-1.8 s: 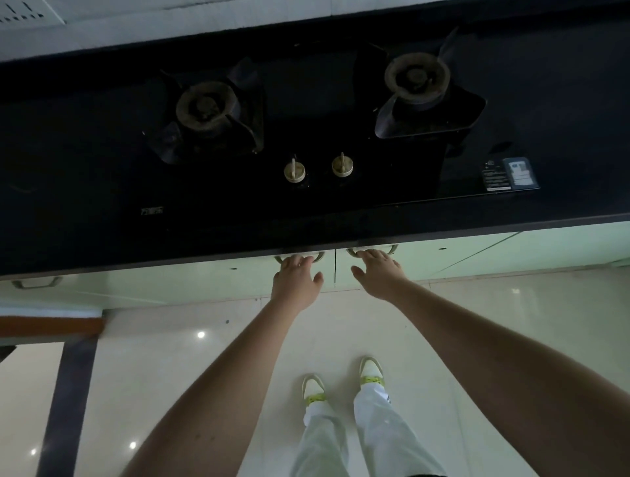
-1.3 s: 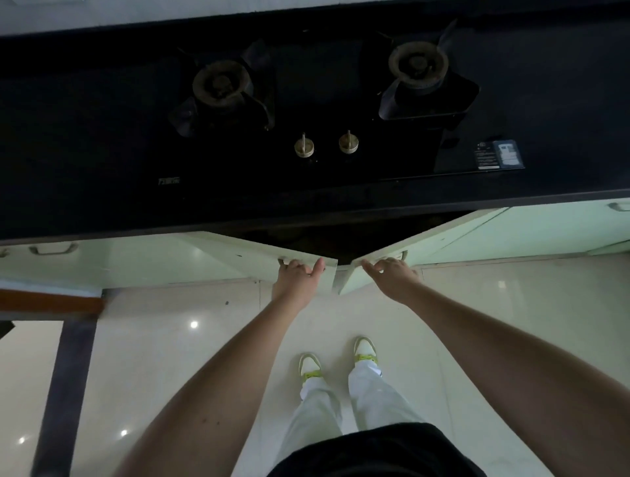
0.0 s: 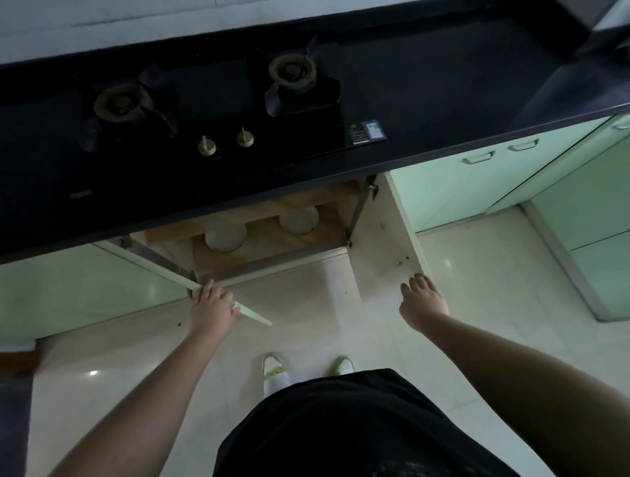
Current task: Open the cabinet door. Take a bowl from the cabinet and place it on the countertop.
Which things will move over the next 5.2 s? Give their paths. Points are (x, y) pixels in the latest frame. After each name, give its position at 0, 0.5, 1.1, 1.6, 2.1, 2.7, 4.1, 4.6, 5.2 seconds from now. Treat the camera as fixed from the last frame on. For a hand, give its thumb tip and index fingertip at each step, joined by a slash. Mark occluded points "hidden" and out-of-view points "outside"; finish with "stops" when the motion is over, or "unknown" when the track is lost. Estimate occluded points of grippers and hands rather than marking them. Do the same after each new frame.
pale green cabinet door: (180, 280) (177, 293) (149, 322) (131, 328) (138, 289) stops
left hand: (238, 303)/(229, 291) (225, 329)/(214, 314) (135, 407)/(129, 378) (87, 430)/(86, 402) (126, 369)/(118, 337) (181, 287)/(164, 259) (216, 243)/(204, 230) (206, 232)/(198, 224) (199, 213)/(192, 201)
right hand: (406, 298)/(404, 283) (374, 299)/(374, 278) (262, 332)/(260, 302) (221, 345)/(222, 311) (204, 336)/(202, 298) (220, 271)/(217, 243) (228, 240)/(225, 225) (221, 227)/(226, 217) (220, 206)/(217, 193)

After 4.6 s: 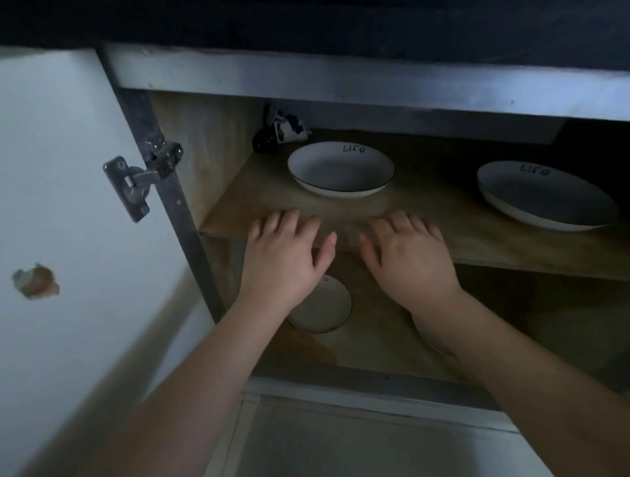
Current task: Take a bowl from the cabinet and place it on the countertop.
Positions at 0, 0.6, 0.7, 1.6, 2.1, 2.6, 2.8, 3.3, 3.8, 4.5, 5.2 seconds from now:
white "Life" bowl: (341, 168) (341, 168) (341, 174) (348, 201) (354, 215) (367, 223) (381, 226) hidden hidden hidden hidden
left hand: (327, 234)/(311, 222) (323, 205)/(317, 185) (324, 206)/(320, 193) (257, 167)/(277, 193) (261, 170)/(283, 197) (258, 206)/(282, 224) (260, 227)/(291, 235) (100, 309)/(214, 327) unknown
right hand: (363, 236)/(373, 229) (367, 208)/(367, 186) (369, 210)/(368, 192) (430, 184)/(417, 190) (443, 192)/(417, 210) (463, 205)/(432, 216) (493, 216)/(451, 230) outside unknown

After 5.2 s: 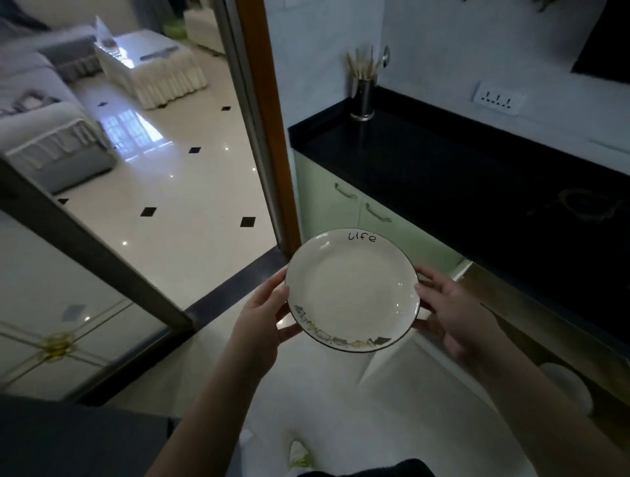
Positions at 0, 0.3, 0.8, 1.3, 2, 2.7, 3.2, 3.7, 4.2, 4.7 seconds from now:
white "Life" bowl: (352, 290) (304, 242) (309, 176) (317, 132) (331, 110) (355, 126) (358, 131) stops
left hand: (292, 286)/(297, 272) (247, 241)/(253, 232) (265, 173)/(269, 166) (279, 124)/(284, 120) (309, 99)/(314, 96) (334, 119)/(339, 114) (340, 124)/(345, 121) (342, 125)/(347, 122) (342, 113)/(345, 114) (357, 106)/(361, 102)
right hand: (416, 284)/(406, 265) (362, 234)/(352, 218) (355, 173)/(349, 156) (357, 135)/(355, 124) (357, 122)/(358, 108) (375, 133)/(378, 124) (376, 137)/(379, 129) (379, 139)/(381, 128) (388, 130)/(393, 133) (379, 112)/(392, 110)

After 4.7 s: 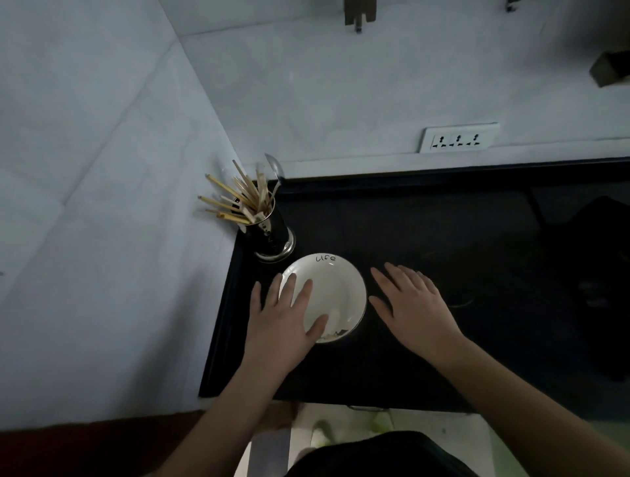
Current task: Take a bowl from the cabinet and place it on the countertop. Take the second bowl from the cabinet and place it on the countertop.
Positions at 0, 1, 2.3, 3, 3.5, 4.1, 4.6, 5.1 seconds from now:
left hand: (323, 313)/(306, 279) outside unknown
right hand: (370, 297)/(375, 267) outside unknown

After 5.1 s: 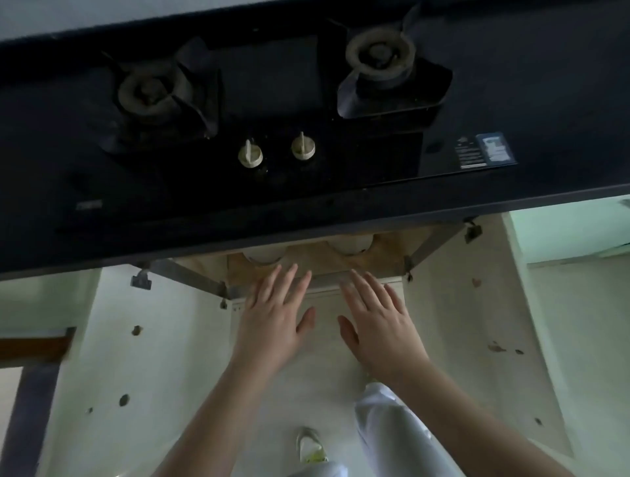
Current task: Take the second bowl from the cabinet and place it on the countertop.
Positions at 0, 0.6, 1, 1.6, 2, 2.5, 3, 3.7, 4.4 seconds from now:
white "Life" bowl: (354, 208) (354, 208) (354, 208) (354, 208) (354, 204) (355, 221) (358, 212) (352, 228) (348, 252)
left hand: (313, 306)/(304, 276) (315, 270)/(307, 249) (313, 259)/(305, 240) (315, 243)/(308, 239) (316, 243)/(310, 239) (318, 209)/(318, 198) (314, 194)/(318, 192) (311, 212)/(316, 212) (295, 239)/(308, 237)
right hand: (340, 316)/(343, 280) (335, 271)/(337, 249) (333, 253)/(335, 234) (357, 224)/(362, 210) (358, 221)/(357, 206) (378, 228)/(379, 214) (413, 211)/(402, 205) (401, 220)/(389, 215) (393, 243)/(382, 239)

